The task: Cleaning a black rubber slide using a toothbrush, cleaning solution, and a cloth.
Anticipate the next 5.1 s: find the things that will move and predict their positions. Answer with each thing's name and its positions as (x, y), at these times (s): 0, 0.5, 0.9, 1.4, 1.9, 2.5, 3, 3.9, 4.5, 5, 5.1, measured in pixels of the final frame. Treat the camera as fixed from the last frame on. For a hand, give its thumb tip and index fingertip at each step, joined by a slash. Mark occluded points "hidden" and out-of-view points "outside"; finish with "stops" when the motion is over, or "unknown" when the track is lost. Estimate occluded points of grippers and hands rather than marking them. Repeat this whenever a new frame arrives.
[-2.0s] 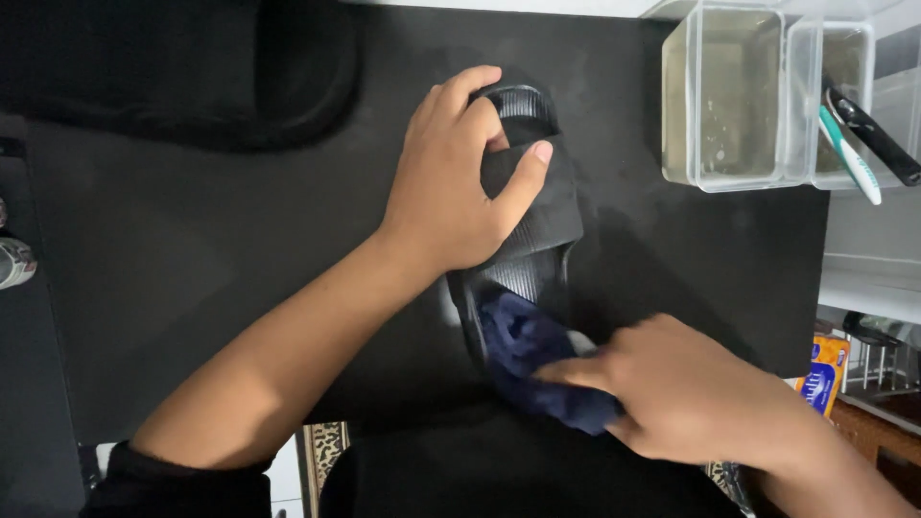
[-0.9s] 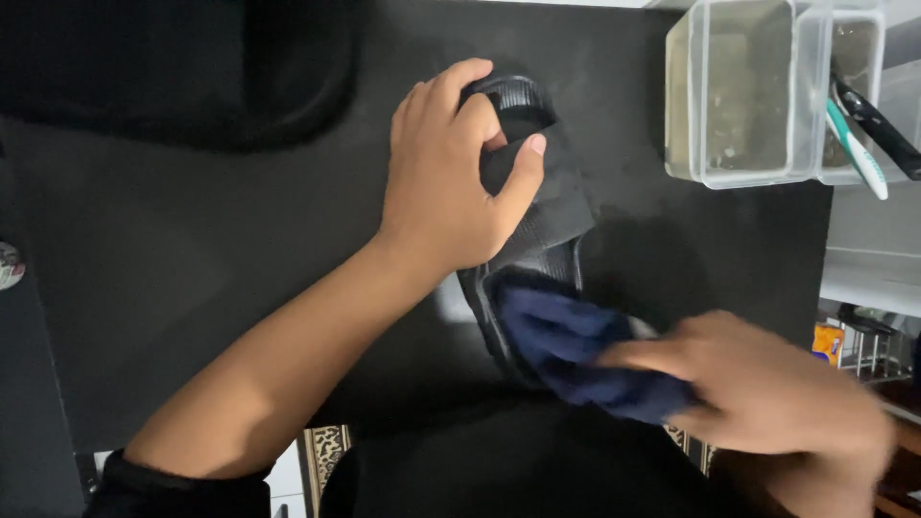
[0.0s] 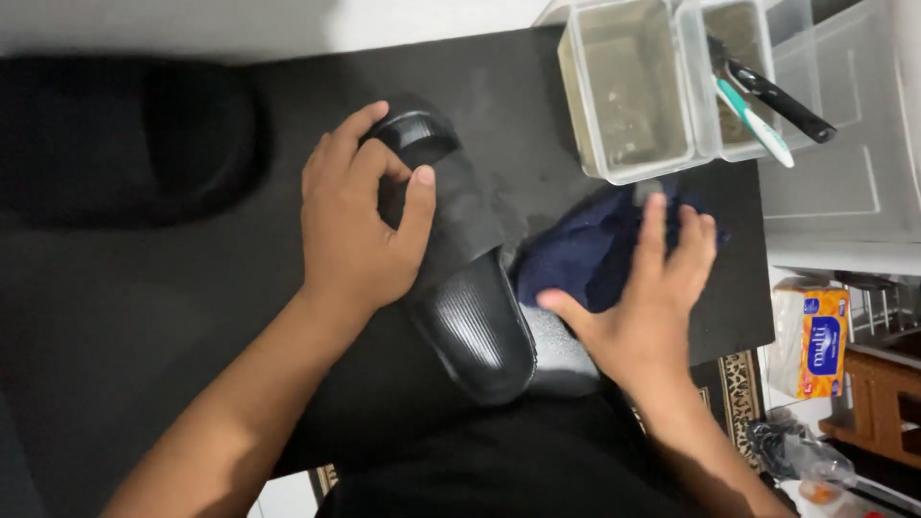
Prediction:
black rubber slide: (455, 253) (449, 251) (446, 253) (441, 236) (437, 236) (449, 235) (457, 223) (432, 216) (433, 227) stops
navy blue cloth: (612, 252) (686, 225) stops
white and green toothbrush: (748, 117) (748, 117) (748, 117) (743, 109) (768, 79) (792, 59) (733, 61) (727, 141) (727, 71) (726, 100) (734, 98)
left hand: (423, 174)/(405, 193) (478, 245)/(441, 163) (478, 228)/(482, 200) (415, 236)/(431, 136) (420, 224)/(433, 135) (502, 285)/(403, 155) (500, 264)/(442, 156) (475, 278)/(414, 139) (475, 296)/(438, 151) (472, 298)/(433, 149) (469, 301)/(428, 169)
right hand: (550, 293)/(662, 201) (649, 240)/(719, 187) (820, 146)/(820, 130) (741, 98)/(757, 91) (785, 96)/(804, 94) (787, 78)/(805, 68) (733, 88)/(744, 66) (737, 155)/(737, 137) (757, 92)/(738, 101) (736, 113)/(738, 102) (750, 106)/(742, 103)

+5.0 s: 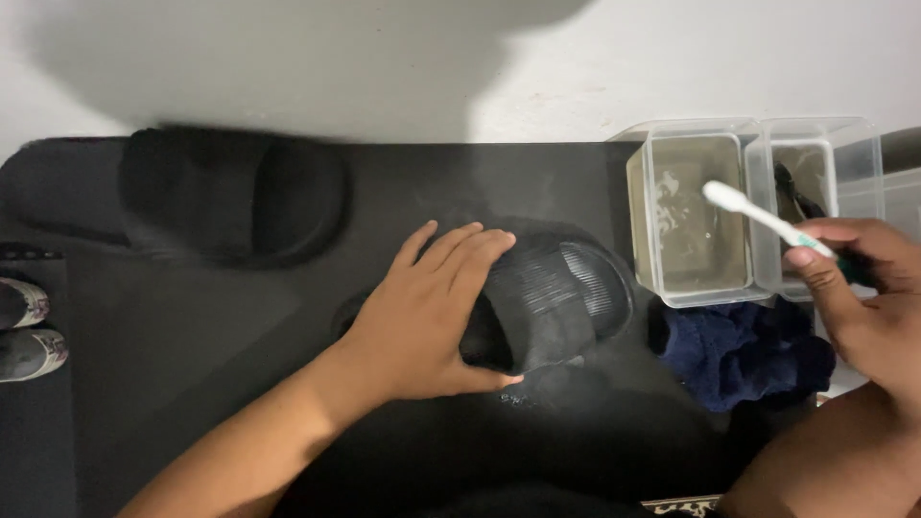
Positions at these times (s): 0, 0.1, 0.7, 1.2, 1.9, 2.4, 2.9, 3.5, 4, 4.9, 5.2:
black rubber slide: (489, 312) (488, 313) (496, 314) (490, 302) (488, 301) (494, 299) (491, 298) (489, 303) (486, 303) (492, 296) (487, 289)
white and green toothbrush: (792, 235) (800, 235) (803, 272) (618, 360) (576, 317) (592, 350) (603, 364) (619, 370) (618, 376) (597, 364) (612, 387)
left hand: (515, 384)/(503, 241) (512, 387)/(496, 259) (496, 391)/(544, 270) (509, 379)/(523, 255) (494, 378)/(530, 232) (512, 353)/(522, 251) (512, 350)/(523, 252) (511, 357)/(523, 251) (515, 360)/(523, 251) (515, 348)/(522, 247) (515, 347)/(521, 246)
right hand: (800, 246)/(802, 235) (816, 242)/(806, 236) (813, 272)/(792, 276) (628, 372)/(613, 372) (583, 330)/(596, 362) (595, 357)/(610, 390) (606, 370)/(627, 408) (616, 375)/(643, 416) (615, 383)/(645, 426) (598, 375)/(614, 410) (610, 392)/(635, 429)

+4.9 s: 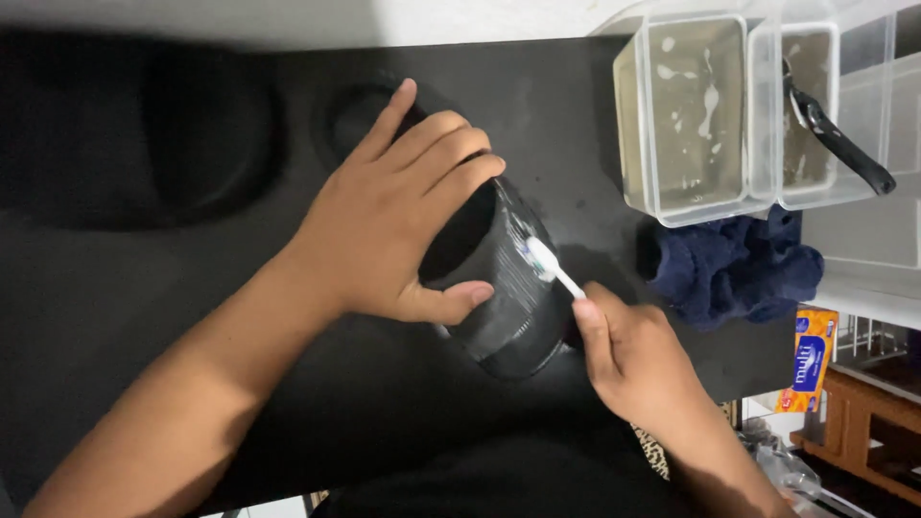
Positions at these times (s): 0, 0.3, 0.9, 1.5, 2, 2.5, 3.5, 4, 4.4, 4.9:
white and green toothbrush: (581, 298) (599, 321) (601, 301) (569, 271) (560, 301) (580, 311) (554, 290) (576, 263) (560, 284) (556, 280)
right hand: (584, 309)/(600, 343) (597, 326)/(624, 361) (603, 308)/(631, 356) (573, 272)/(595, 323) (570, 300)/(583, 339) (583, 318)/(598, 349) (557, 303)/(578, 332) (575, 277)/(597, 320) (567, 288)/(582, 321) (562, 285)/(578, 324)

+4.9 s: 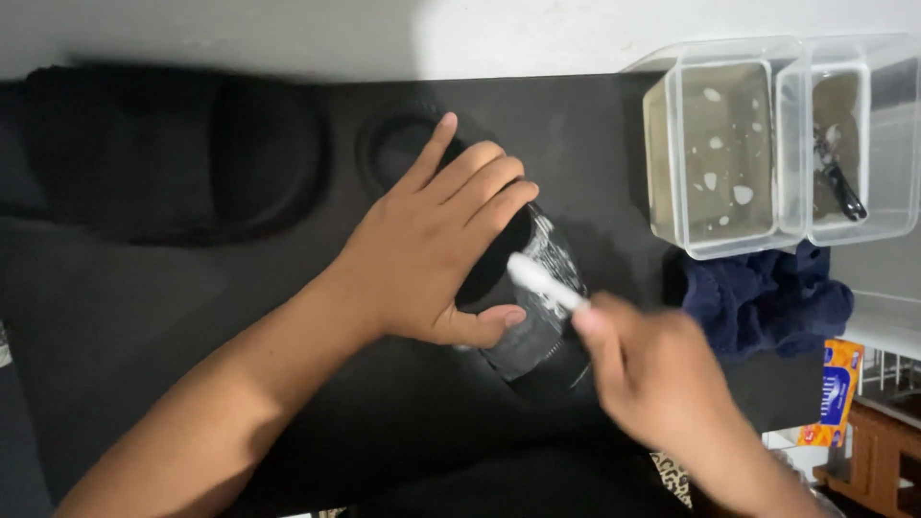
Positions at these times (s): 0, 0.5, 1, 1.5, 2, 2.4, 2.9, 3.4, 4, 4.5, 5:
black rubber slide: (489, 259) (508, 256) (516, 256) (511, 259) (502, 253) (502, 253) (500, 257) (489, 261) (498, 260) (494, 259) (481, 260)
white and green toothbrush: (583, 307) (621, 318) (624, 334) (615, 337) (609, 369) (608, 377) (609, 360) (600, 347) (585, 345) (598, 348) (583, 325)
left hand: (525, 319)/(530, 191) (532, 320)/(540, 183) (530, 323)/(536, 196) (533, 319)/(536, 195) (532, 321)/(531, 197) (534, 323)/(529, 199) (532, 319)/(532, 198) (517, 299)/(532, 200) (523, 305)/(533, 204) (524, 316)/(534, 204) (499, 297)/(541, 204)
right hand: (589, 312)/(603, 351) (624, 319)/(646, 370) (624, 339)/(642, 382) (616, 344)/(628, 380) (602, 370)/(618, 395) (598, 381)/(619, 402) (601, 365)/(625, 389) (595, 355)/(619, 381) (579, 355)/(604, 381) (599, 354)/(616, 382) (579, 336)/(611, 370)

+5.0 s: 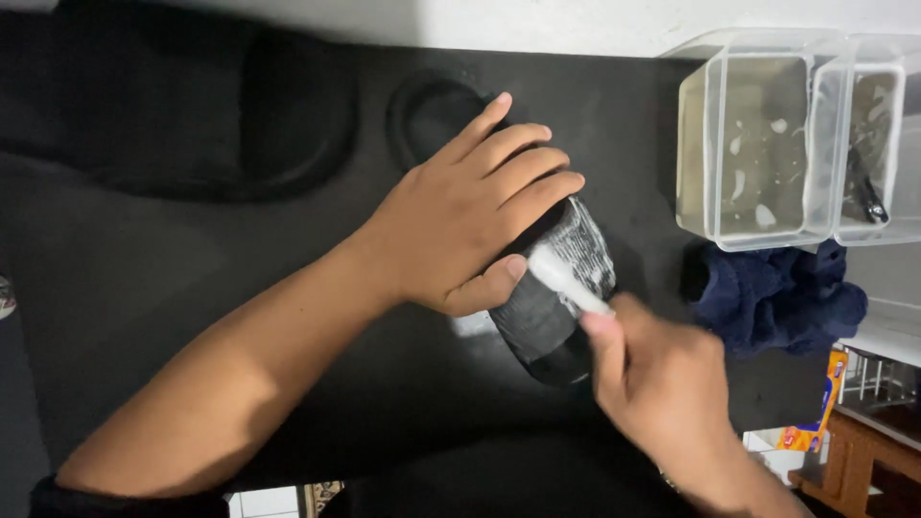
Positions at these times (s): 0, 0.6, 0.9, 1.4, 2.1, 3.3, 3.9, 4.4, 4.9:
white and green toothbrush: (602, 309) (625, 353) (595, 306) (605, 298) (628, 356) (613, 350) (604, 346) (607, 350) (632, 362)
left hand: (536, 268)/(577, 181) (538, 268)/(569, 188) (540, 272)/(573, 187) (542, 280)/(574, 189) (528, 253)/(566, 188) (532, 242)/(572, 182) stops
right hand: (598, 320)/(627, 356) (617, 354)/(639, 390) (589, 318)/(611, 343) (599, 310)/(626, 344) (617, 355)/(636, 389) (603, 354)/(630, 389) (594, 352)/(618, 382) (604, 355)/(627, 386) (621, 361)/(650, 399)

